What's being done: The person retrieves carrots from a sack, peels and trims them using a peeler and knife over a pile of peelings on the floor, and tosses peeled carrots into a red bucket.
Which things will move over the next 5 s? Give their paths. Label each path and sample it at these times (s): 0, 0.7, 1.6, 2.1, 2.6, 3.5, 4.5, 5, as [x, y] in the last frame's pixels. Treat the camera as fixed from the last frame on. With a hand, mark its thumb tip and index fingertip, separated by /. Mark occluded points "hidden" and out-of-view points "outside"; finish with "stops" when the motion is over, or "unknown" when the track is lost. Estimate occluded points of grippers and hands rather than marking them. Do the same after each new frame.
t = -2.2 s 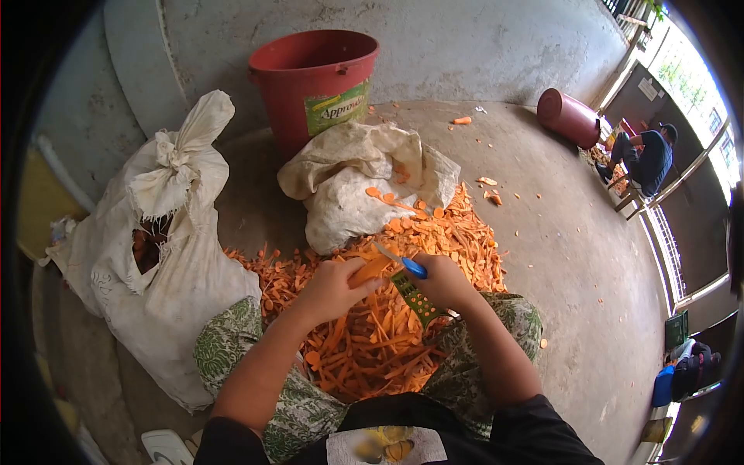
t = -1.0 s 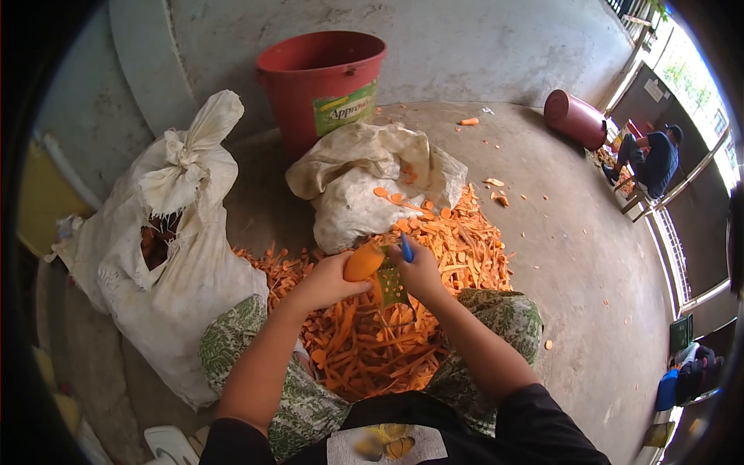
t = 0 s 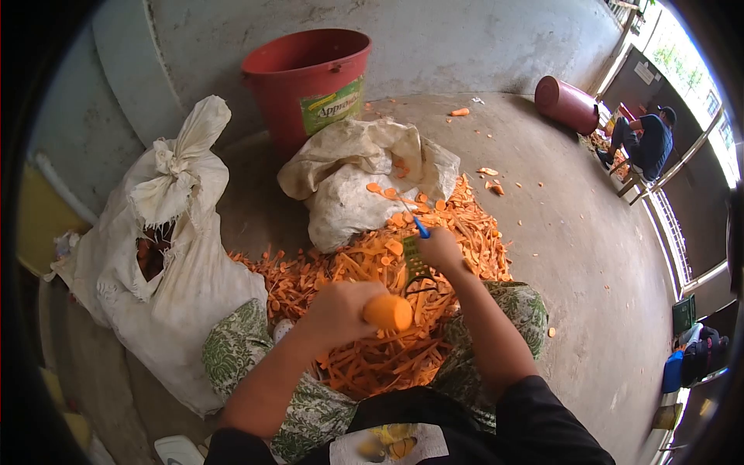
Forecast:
blue-handled knife: [416, 221] [419, 208] [403, 219] [393, 222] [388, 228] [425, 199] [463, 190] [475, 185]
green grater-peeler: [416, 264] [424, 254] [416, 259] [404, 258] [400, 258] [397, 253] [416, 225] [427, 219]
carrot: [384, 310] [286, 77] hidden hidden hidden hidden hidden hidden
carrot: hidden hidden hidden hidden hidden [256, 238] [376, 280] [380, 288]
left hand: [386, 324]/[388, 305] [256, 81]/[273, 56] [163, 261]/[161, 262] [166, 254]/[160, 253] [168, 236]/[154, 239] [242, 211]/[273, 225] [373, 254]/[393, 266] [373, 264]/[397, 278]
right hand: [419, 237]/[424, 246] [425, 225]/[430, 228] [412, 232]/[419, 230] [404, 236]/[409, 234] [398, 240]/[404, 237] [399, 213]/[404, 227] [442, 190]/[429, 204] [452, 187]/[441, 196]

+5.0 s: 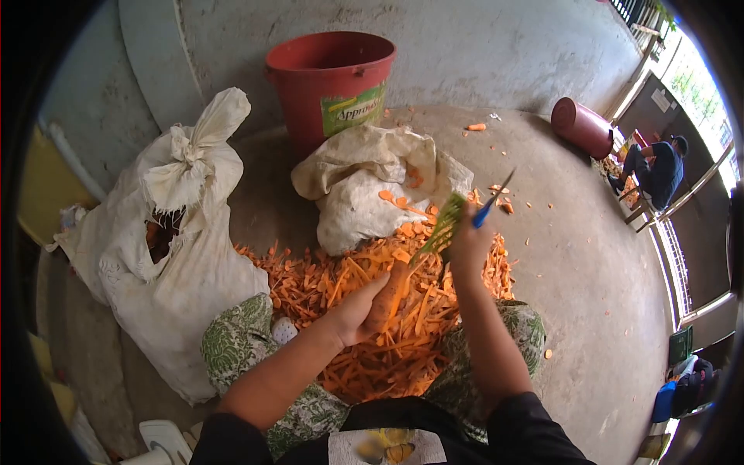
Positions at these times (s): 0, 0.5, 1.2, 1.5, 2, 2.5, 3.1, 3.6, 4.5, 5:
blue-handled knife: [489, 203] [480, 212] [428, 239] [471, 217] [474, 218] [461, 228] [421, 256] [422, 254] [423, 245] [405, 252]
green grater-peeler: [439, 232] [427, 243] [394, 271] [422, 245] [422, 247] [411, 256] [386, 279] [389, 279] [425, 284] [419, 295]
carrot: [387, 296] [385, 301] [388, 303] [384, 292] [382, 294] [381, 292] [382, 311] [385, 311] [374, 275] [374, 281]
left hand: [383, 273]/[405, 289] [389, 273]/[409, 291] [388, 269]/[407, 282] [384, 269]/[406, 284] [380, 267]/[403, 283] [382, 266]/[404, 282] [380, 276]/[399, 296] [379, 272]/[401, 289] [384, 278]/[383, 275] [385, 284]/[385, 275]
right hand: [467, 204]/[455, 211] [456, 209]/[443, 224] [411, 239]/[417, 237] [448, 214]/[435, 226] [447, 214]/[440, 230] [432, 226]/[427, 235] [404, 247]/[403, 245] [408, 249]/[410, 243] [425, 256]/[424, 250] [415, 267]/[422, 265]

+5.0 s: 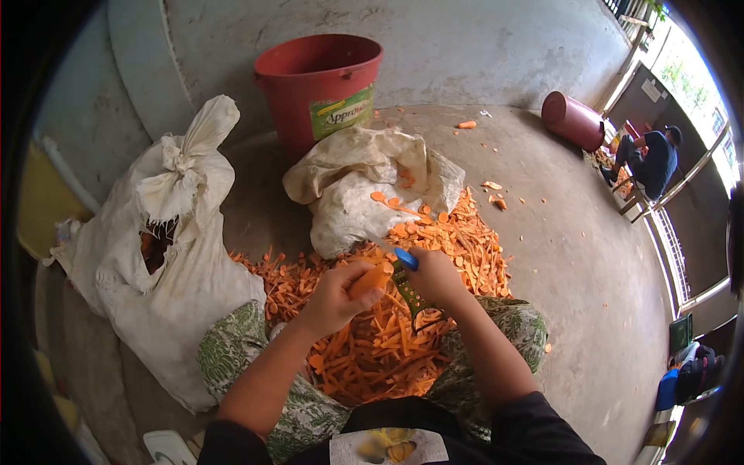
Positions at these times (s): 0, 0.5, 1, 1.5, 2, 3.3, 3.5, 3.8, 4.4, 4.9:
blue-handled knife: [398, 252] [388, 267] [384, 239] [389, 251] [379, 266] [497, 195] [432, 235] [407, 249] [407, 240] [411, 231]
green grater-peeler: [413, 295] [405, 300] [391, 304] [392, 293] [397, 306] [470, 241] [455, 278] [429, 287] [421, 279] [412, 270]
carrot: [366, 282] [359, 273] [380, 275] [354, 258] [354, 261] [334, 57] hidden hidden hidden hidden
left hand: [378, 285]/[377, 276] [377, 277]/[370, 270] [391, 293]/[386, 272] [361, 272]/[356, 252] [362, 274]/[360, 257] [229, 110]/[222, 105] [164, 203]/[164, 206] [161, 256]/[161, 260] [179, 205]/[174, 207] [177, 210]/[172, 212]
right hand: [408, 268]/[415, 265] [404, 275]/[407, 272] [375, 277]/[371, 277] [391, 257]/[400, 259] [395, 280]/[401, 276] [467, 210]/[466, 218] [450, 250]/[458, 253] [421, 262]/[427, 264] [417, 253]/[424, 256] unknown

